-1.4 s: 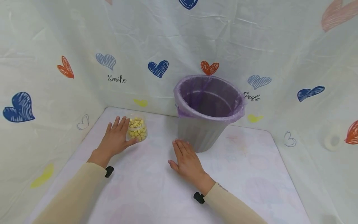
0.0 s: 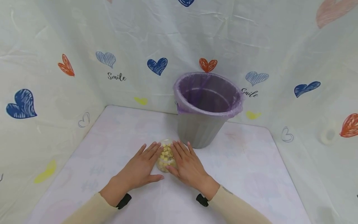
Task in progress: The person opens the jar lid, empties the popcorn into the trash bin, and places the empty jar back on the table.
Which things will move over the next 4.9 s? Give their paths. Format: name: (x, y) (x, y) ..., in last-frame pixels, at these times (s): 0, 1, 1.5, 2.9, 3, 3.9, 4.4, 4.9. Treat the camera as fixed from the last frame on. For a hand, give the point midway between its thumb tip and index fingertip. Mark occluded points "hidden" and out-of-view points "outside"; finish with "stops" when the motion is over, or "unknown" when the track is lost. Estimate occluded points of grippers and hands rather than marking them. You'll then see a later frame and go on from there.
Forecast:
clear plastic jar: (166, 157) (180, 157) (183, 159) (178, 162) (177, 162) (176, 160) stops
translucent jar lid: (166, 150) (187, 153) (192, 160) (186, 161) (186, 161) (185, 160) stops
yellow popcorn: (166, 158) (181, 157) (184, 160) (178, 163) (177, 163) (177, 162) stops
left hand: (161, 164) (175, 160) (184, 160) (179, 162) (178, 162) (177, 160) stops
right hand: (168, 157) (189, 163) (192, 166) (183, 163) stops

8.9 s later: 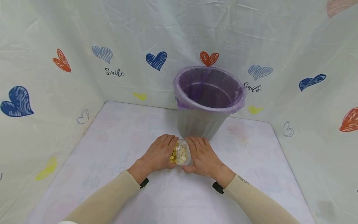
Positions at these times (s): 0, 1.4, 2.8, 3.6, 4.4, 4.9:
clear plastic jar: (175, 153) (175, 152) (172, 148) (171, 147) (165, 140) (158, 124)
translucent jar lid: (183, 152) (185, 151) (233, 150) (232, 149) (236, 153) (236, 153)
yellow popcorn: (176, 154) (177, 152) (172, 149) (172, 148) (166, 141) (159, 126)
left hand: (175, 153) (173, 151) (167, 149) (166, 149) (159, 142) (150, 128)
right hand: (182, 154) (183, 152) (235, 149) (233, 150) (239, 137) (252, 99)

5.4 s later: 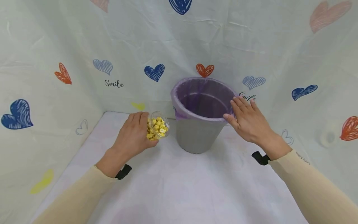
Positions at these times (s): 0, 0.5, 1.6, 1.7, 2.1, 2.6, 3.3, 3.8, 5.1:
clear plastic jar: (157, 126) (157, 103) (180, 87) (181, 87) (182, 86) (183, 85) (184, 87) (185, 88) (188, 88)
yellow popcorn: (157, 128) (157, 105) (181, 90) (182, 90) (183, 91) (185, 93) (183, 94) (184, 97) (186, 98)
left hand: (149, 129) (150, 105) (175, 84) (176, 83) (177, 81) (178, 81) (179, 80) (181, 80) (185, 82)

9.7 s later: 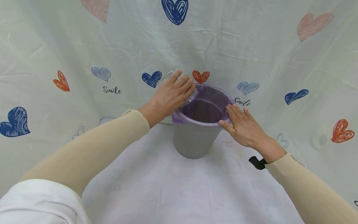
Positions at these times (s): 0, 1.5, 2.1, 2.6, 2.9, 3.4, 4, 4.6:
clear plastic jar: (183, 90) (183, 90) (176, 90) (167, 92) (159, 97) (152, 110) (157, 137) (158, 151)
left hand: (183, 93) (179, 91) (170, 90) (161, 93) (154, 98) (145, 113) (152, 139) (155, 154)

